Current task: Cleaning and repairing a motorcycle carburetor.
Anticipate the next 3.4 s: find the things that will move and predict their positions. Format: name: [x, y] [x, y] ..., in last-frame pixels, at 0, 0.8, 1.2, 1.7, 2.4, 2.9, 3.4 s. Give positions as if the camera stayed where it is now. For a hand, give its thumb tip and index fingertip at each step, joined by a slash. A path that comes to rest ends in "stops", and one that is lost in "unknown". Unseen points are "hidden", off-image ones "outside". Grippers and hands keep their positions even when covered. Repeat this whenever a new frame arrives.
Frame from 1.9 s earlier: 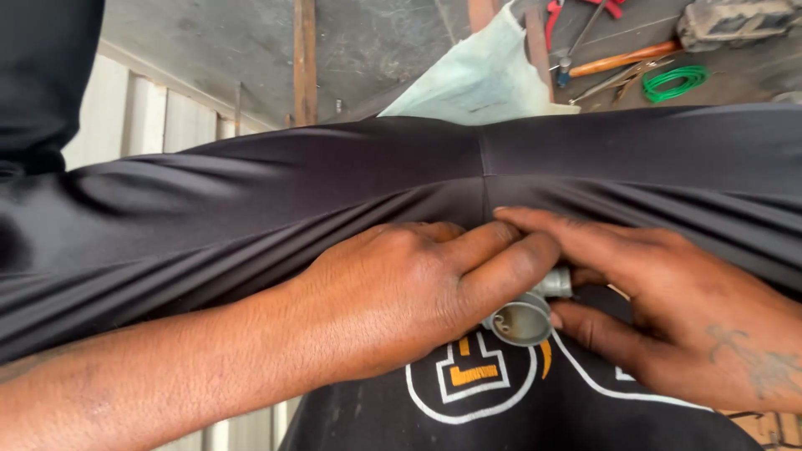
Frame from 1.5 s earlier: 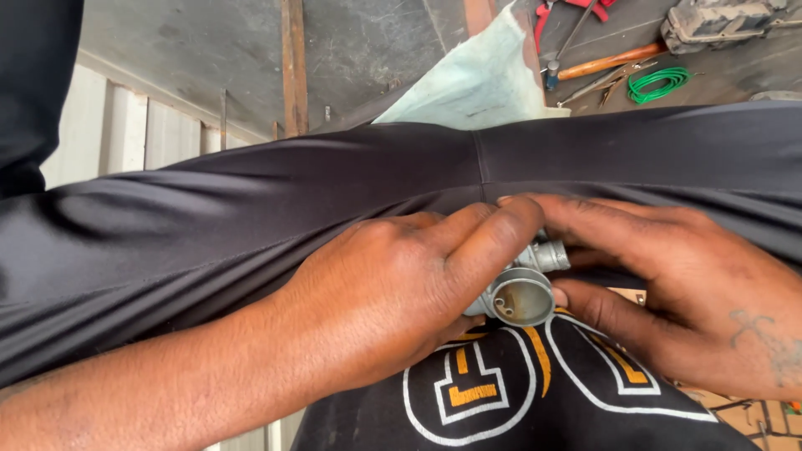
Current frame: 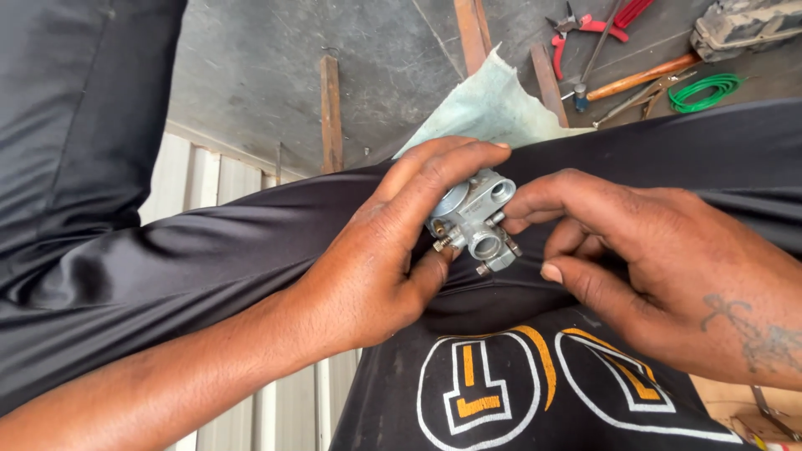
grey metal carburetor: [474, 219] [468, 220] [469, 224] [472, 237] [477, 241] [474, 233] [471, 278]
left hand: [447, 257]/[503, 155] [442, 272]/[492, 147] [447, 282]/[493, 156] [482, 312]/[484, 171] [469, 308]/[517, 178] [502, 323]/[520, 177] [515, 368]/[491, 212]
right hand: [560, 269]/[519, 216] [549, 265]/[510, 214] [566, 266]/[527, 224] [560, 265]/[521, 217] [558, 270]/[527, 241] [547, 277]/[532, 251] [562, 311]/[526, 274]

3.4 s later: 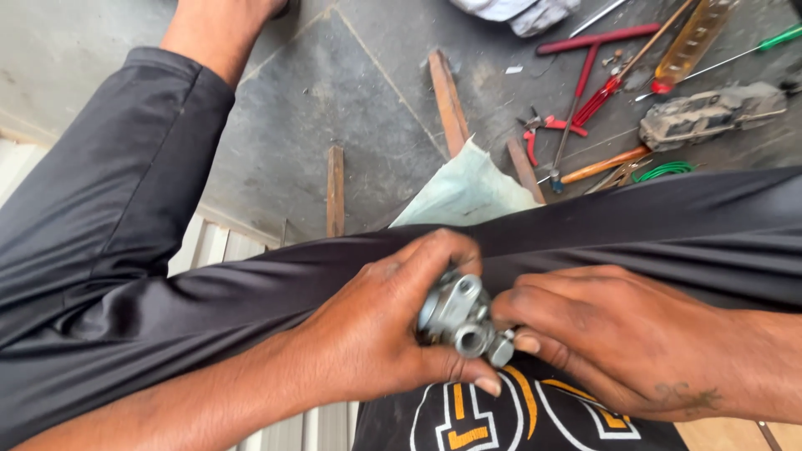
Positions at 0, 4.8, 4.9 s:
right hand: [534, 349]/[504, 317] [523, 150]/[527, 150] [538, 142]/[547, 142]

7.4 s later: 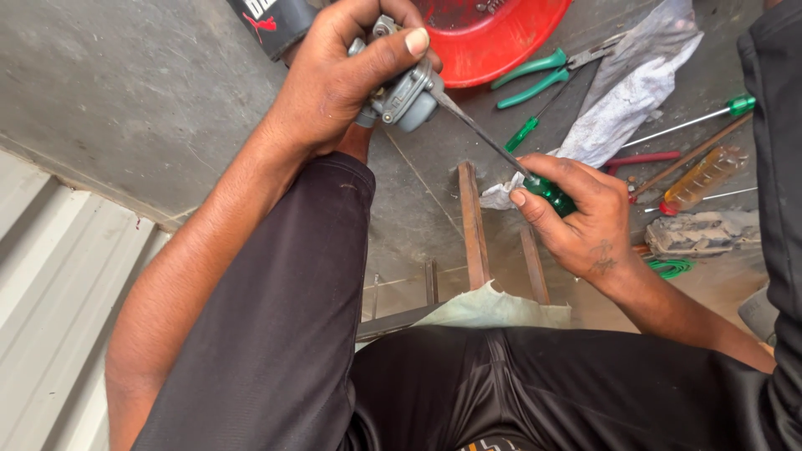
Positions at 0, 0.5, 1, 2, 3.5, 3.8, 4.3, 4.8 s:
grey metal carburetor: [399, 85] [398, 86] [400, 86] [404, 96] [395, 49] [388, 53] [391, 47] [392, 46]
flathead screwdriver with dark green handle: [505, 155] [505, 151] [509, 153] [513, 155] [499, 119] [502, 116] [506, 106] [499, 109]
left hand: [420, 39]/[422, 39] [421, 47]/[420, 43] [422, 49]/[423, 44] [435, 73]/[425, 56] [416, 22]/[411, 10] [414, 4]/[412, 4] stops
right hand: [513, 196]/[521, 162] [517, 192]/[527, 158] [525, 194]/[536, 157] [558, 196]/[557, 170] [540, 155]/[543, 145] [536, 153]/[542, 140] [539, 149]/[548, 132] [531, 153]/[532, 146]

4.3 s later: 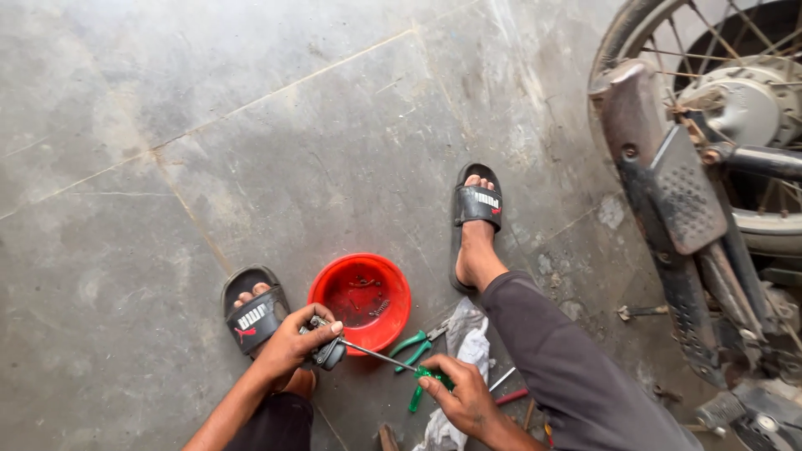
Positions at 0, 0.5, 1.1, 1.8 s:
right hand: [421, 381]/[425, 372] [417, 385]/[419, 383] [423, 375]/[421, 381] [442, 362]/[443, 352]

